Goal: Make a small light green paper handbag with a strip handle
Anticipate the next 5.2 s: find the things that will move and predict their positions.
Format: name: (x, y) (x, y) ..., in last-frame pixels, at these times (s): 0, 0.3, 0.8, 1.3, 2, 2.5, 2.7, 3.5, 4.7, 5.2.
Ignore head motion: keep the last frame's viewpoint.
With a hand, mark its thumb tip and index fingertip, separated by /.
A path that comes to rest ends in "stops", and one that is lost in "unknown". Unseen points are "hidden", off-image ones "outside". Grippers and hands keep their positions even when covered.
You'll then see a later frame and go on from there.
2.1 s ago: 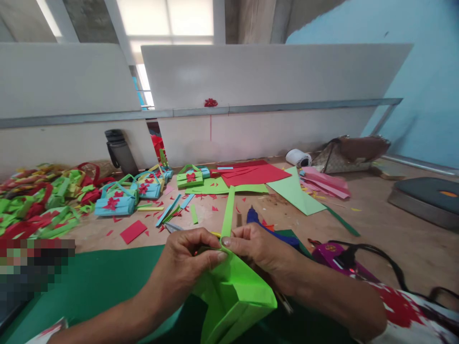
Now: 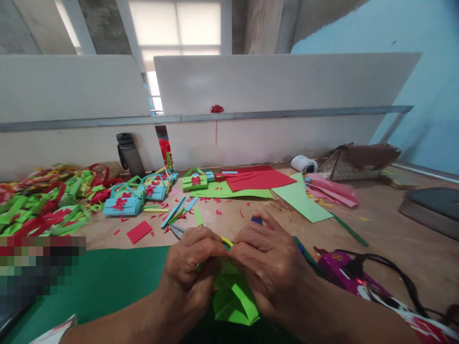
light green paper handbag: (234, 294) (235, 292) (234, 288) (235, 295) (238, 222) (231, 224) (228, 230) (212, 278) (230, 288) (226, 285)
light green paper strip: hidden hidden hidden hidden hidden (185, 172) (181, 185) (221, 205) (219, 243) (218, 237)
left hand: (218, 252)/(232, 264) (218, 248)/(227, 260) (220, 247)/(228, 255) (221, 254)/(231, 265) (163, 199)/(175, 199) (187, 215)/(218, 214) (209, 223)/(215, 217) (211, 248)/(215, 259) (224, 256)/(229, 270) (232, 258)/(231, 263)
right hand: (242, 259)/(234, 271) (243, 254)/(233, 264) (237, 251)/(232, 262) (237, 252)/(237, 268) (256, 200)/(261, 203) (252, 208)/(250, 201) (250, 213)/(247, 207) (237, 212)/(233, 203) (226, 254)/(250, 275) (228, 249)/(234, 274)

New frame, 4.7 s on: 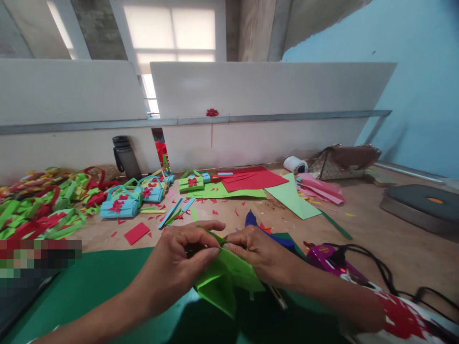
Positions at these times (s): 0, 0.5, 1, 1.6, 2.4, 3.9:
light green paper handbag: (224, 277) (220, 274) (222, 274) (215, 276) (220, 272) (205, 256)
light green paper strip: (214, 237) (212, 232) (208, 231) (209, 218) (201, 216) (192, 216)
blue hot glue gun: (265, 233) (265, 233) (265, 233) (265, 233) (265, 233) (272, 200)
left hand: (219, 249)/(223, 261) (225, 250)/(225, 255) (224, 250)/(222, 258) (217, 244)/(214, 251) (213, 234)/(218, 234) (202, 230)/(198, 236)
right hand: (220, 247)/(242, 265) (222, 242)/(228, 265) (222, 246)/(212, 256) (228, 239)/(227, 254) (227, 235)/(232, 250) (266, 222)/(267, 220)

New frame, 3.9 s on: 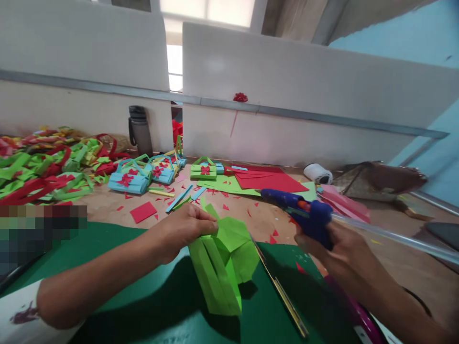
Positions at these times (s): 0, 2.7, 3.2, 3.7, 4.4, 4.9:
light green paper handbag: (222, 262) (225, 257) (225, 257) (224, 253) (219, 291) (223, 306)
light green paper strip: (212, 212) (213, 211) (213, 211) (211, 208) (224, 228) (229, 238)
blue hot glue gun: (305, 212) (282, 266) (281, 270) (299, 232) (292, 248) (266, 247)
left hand: (221, 231)/(216, 237) (225, 229)/(213, 244) (225, 230)/(219, 245) (222, 226)/(219, 237) (225, 258)/(219, 279) (225, 271)/(226, 290)
right hand: (294, 236)/(292, 233) (287, 290)/(277, 238) (288, 289)/(275, 241) (302, 246)/(297, 211) (268, 241)/(256, 235) (240, 250)/(232, 261)

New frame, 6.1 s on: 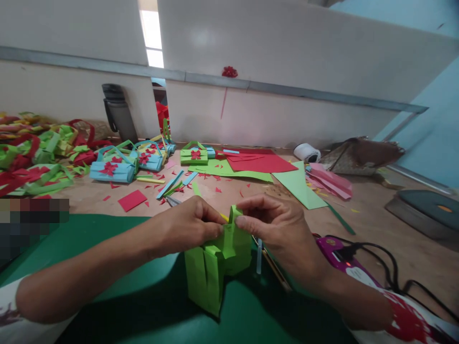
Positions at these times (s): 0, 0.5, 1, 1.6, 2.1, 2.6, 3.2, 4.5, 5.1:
left hand: (227, 234)/(225, 253) (226, 232)/(219, 247) (224, 236)/(228, 236) (222, 234)/(226, 239) (224, 233)/(225, 240) (225, 232)/(224, 239) (228, 231)/(222, 238) (227, 231)/(222, 239) (229, 236)/(224, 242)
right hand: (234, 219)/(235, 210) (234, 219)/(234, 205) (232, 220)/(231, 208) (231, 221)/(232, 207) (232, 222)/(233, 207) (231, 220)/(233, 207) (231, 221)/(233, 208) (234, 229)/(237, 236) (238, 225)/(236, 232)

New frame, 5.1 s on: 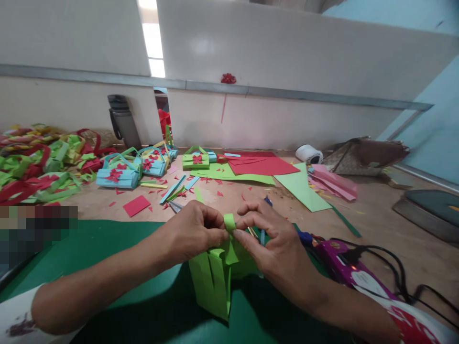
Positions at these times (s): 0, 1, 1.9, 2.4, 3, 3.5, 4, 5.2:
light green paper handbag: (219, 270) (224, 268) (225, 277) (224, 276) (220, 274) (221, 275) (225, 266) (225, 259)
left hand: (230, 240)/(225, 246) (227, 241)/(223, 246) (227, 241)/(224, 249) (230, 243)/(225, 249) (228, 246)/(221, 249) (229, 245)/(221, 247) (234, 234)/(225, 243) (240, 228)/(224, 232)
right hand: (239, 229)/(237, 236) (238, 220)/(241, 227) (236, 225)/(237, 229) (236, 225)/(243, 235) (236, 225)/(239, 233) (237, 224)/(242, 233) (245, 210)/(241, 225) (237, 225)/(243, 245)

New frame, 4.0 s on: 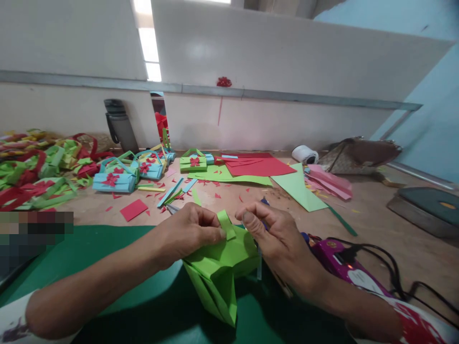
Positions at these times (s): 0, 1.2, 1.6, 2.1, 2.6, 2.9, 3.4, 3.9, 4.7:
left hand: (230, 237)/(221, 245) (235, 230)/(220, 234) (235, 229)/(221, 237) (238, 225)/(220, 236) (230, 243)/(222, 234) (232, 245)/(226, 244) (232, 245)/(223, 247) (233, 245)/(222, 247) (230, 234)/(223, 237)
right hand: (240, 212)/(237, 227) (232, 227)/(239, 247) (234, 231)/(237, 243) (232, 226)/(238, 240) (233, 221)/(235, 236) (229, 220)/(237, 236) (230, 221)/(237, 236) (231, 221)/(239, 237) (240, 227)/(235, 233)

